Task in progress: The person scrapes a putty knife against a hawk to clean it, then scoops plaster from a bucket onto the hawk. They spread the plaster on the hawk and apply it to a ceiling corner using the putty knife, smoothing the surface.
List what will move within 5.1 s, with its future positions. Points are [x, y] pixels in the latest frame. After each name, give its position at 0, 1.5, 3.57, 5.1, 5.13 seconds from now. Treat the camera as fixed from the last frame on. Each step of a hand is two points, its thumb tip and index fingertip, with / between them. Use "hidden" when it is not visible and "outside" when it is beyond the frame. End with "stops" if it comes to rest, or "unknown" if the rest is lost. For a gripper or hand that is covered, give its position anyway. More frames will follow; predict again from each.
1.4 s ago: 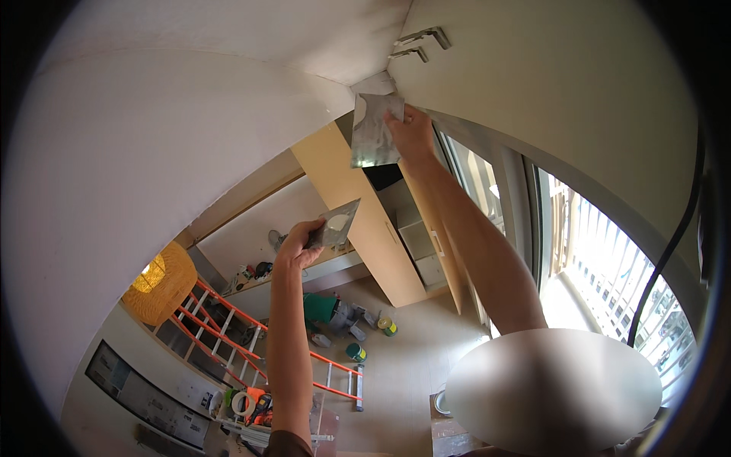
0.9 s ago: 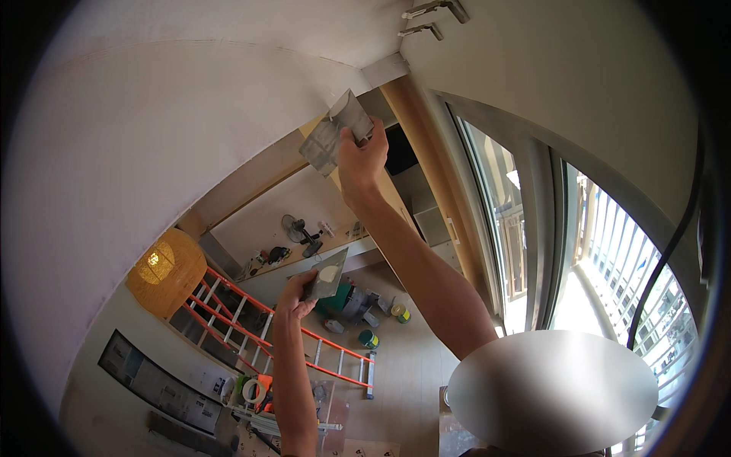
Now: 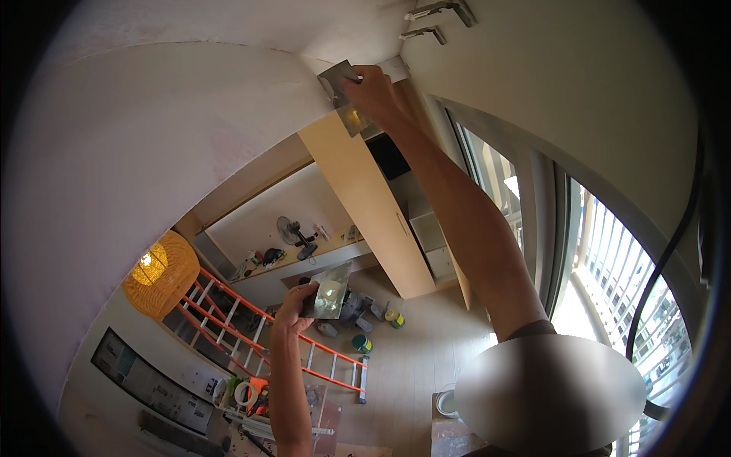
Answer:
flat steel putty scraper: [346, 98] [217, 121] [287, 118] [425, 398] [429, 399]
steel plate (hawk) with plaster blob: [328, 295] [354, 301] [336, 329] [397, 388] [401, 389]
left hand: [314, 283]/[320, 283] [336, 284]/[347, 286] [318, 315]/[326, 317] [376, 379]/[399, 376] [372, 376]/[394, 374]
right hand: [345, 82]/[345, 77] [236, 127]/[248, 151] [286, 95]/[300, 110] [427, 419]/[421, 424] [429, 421]/[424, 424]

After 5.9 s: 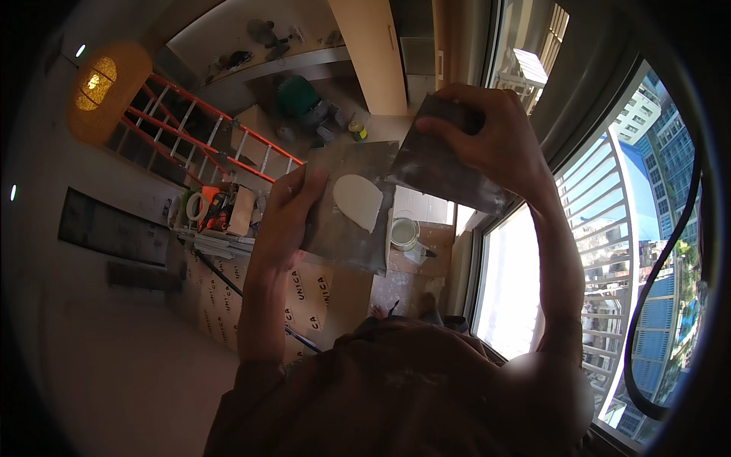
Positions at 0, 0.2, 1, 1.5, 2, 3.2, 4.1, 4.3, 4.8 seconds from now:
flat steel putty scraper: [449, 160] [439, 176] [420, 115] outside hidden hidden hidden hidden hidden
steel plate (hawk) with plaster blob: [352, 206] [352, 203] [328, 203] [332, 201] [331, 202] [331, 213] [312, 173] [309, 173] [318, 170]
left hand: [324, 169]/[338, 171] [326, 170]/[342, 172] [308, 195]/[319, 193] [314, 191]/[322, 189] [312, 193]/[321, 189] [313, 200]/[321, 200] [284, 159]/[299, 158] [283, 158]/[298, 156] [291, 151]/[306, 151]
right hand: [431, 127]/[437, 106] [419, 150]/[422, 129] [433, 98]/[427, 85] unknown

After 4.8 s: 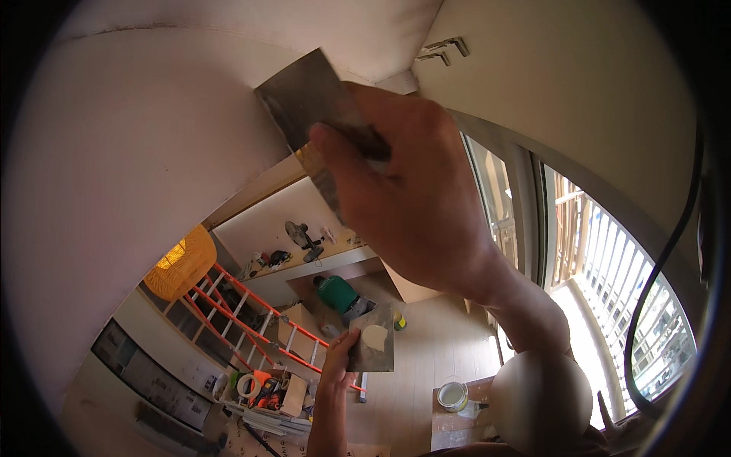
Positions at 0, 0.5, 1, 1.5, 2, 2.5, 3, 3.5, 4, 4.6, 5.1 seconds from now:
flat steel putty scraper: [323, 128] [397, 142] [377, 148] [337, 165] [408, 181] [367, 136] [357, 156] [339, 191] [379, 131] [393, 110] [349, 109]
right hand: [341, 126]/[344, 137] [409, 124]/[400, 131] [384, 149]/[381, 149] [353, 190]/[337, 142] [414, 182]/[403, 176] [381, 151]/[381, 139] [384, 199]/[371, 159] [386, 206]/[370, 173] [382, 123]/[386, 132] [399, 110]/[400, 120] [354, 114]/[355, 114]

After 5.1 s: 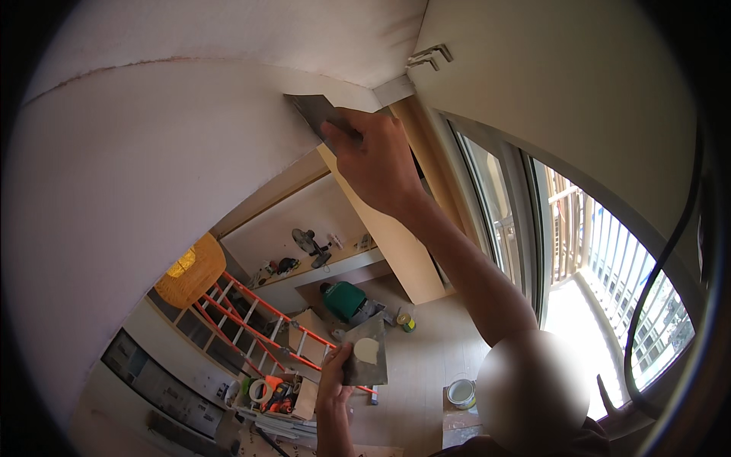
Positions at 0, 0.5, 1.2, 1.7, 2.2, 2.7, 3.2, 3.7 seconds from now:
flat steel putty scraper: [323, 126] [412, 200] [430, 123] [452, 178] [430, 181] [435, 238] [463, 325] [419, 336]
steel plate (hawk) with plaster blob: [364, 352] [364, 351] [353, 357] [355, 364] [356, 364] [376, 341] [359, 371] [335, 387]
left hand: [346, 345]/[354, 344] [349, 342]/[359, 343] [335, 348]/[346, 347] [339, 353]/[349, 352] [341, 353]/[350, 351] [354, 329]/[363, 328] [340, 363]/[348, 362] [315, 383]/[326, 388]
right hand: [328, 130]/[331, 130] [424, 201]/[416, 200] [460, 126]/[451, 131] [472, 169]/[465, 164] [443, 171]/[443, 160] [441, 226]/[439, 220] [467, 319]/[468, 312] [423, 327]/[420, 325]

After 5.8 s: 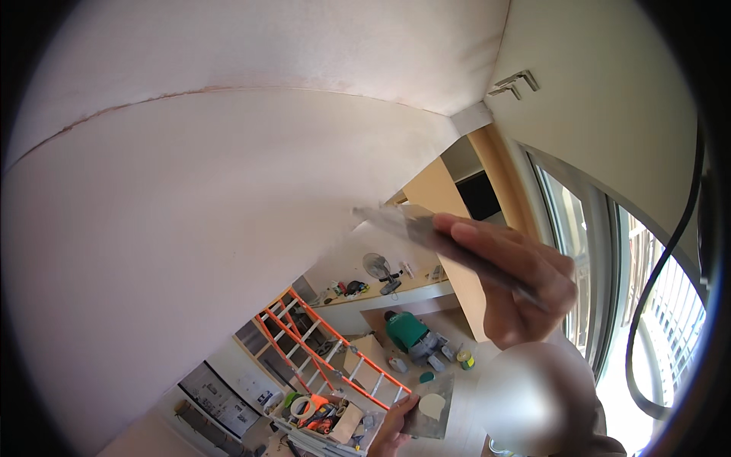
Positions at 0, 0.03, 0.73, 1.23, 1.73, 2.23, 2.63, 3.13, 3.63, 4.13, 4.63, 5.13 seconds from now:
flat steel putty scraper: [428, 238] [425, 228] [432, 239] [419, 257] [377, 257] [392, 235] [390, 239] [386, 257] [389, 275] [397, 283] [418, 328] [536, 355]
right hand: [474, 255]/[460, 225] [474, 250]/[460, 222] [445, 256]/[443, 237] [428, 279]/[429, 262] [387, 277]/[366, 253] [424, 252]/[392, 231] [411, 255]/[385, 235] [411, 278]/[381, 251] [404, 298]/[380, 269] [411, 309]/[381, 285] [428, 346]/[418, 331] [552, 346]/[548, 344]

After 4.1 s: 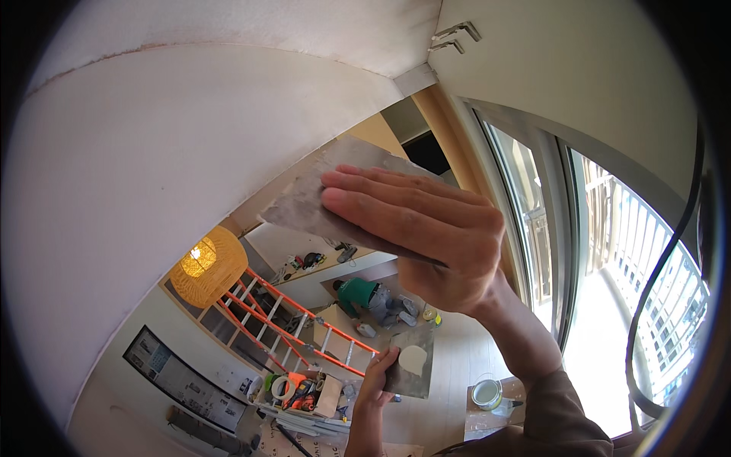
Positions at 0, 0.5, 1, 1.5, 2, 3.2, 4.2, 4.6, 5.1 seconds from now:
flat steel putty scraper: [352, 201] [380, 258] [505, 293] [541, 356] [550, 374] [500, 297] [493, 272] [460, 235] [457, 269]
steel plate (hawk) with plaster blob: [410, 362] [411, 365] [411, 364] [410, 375] [398, 384] [419, 329] [429, 312] [430, 282] [438, 298]
left hand: [394, 348]/[402, 348] [396, 350]/[403, 349] [396, 350]/[404, 349] [390, 357]/[399, 358] [379, 370]/[386, 369] [403, 322]/[410, 320] [411, 303]/[418, 303] [415, 269]/[422, 271] [427, 279]/[434, 286]
right hand: [370, 232]/[335, 201] [395, 277]/[382, 259] [519, 283]/[515, 282] [552, 342]/[550, 340] [556, 371]/[562, 364] [504, 297]/[506, 295] [496, 271]/[496, 270] [477, 233]/[465, 229] [468, 268]/[458, 266]

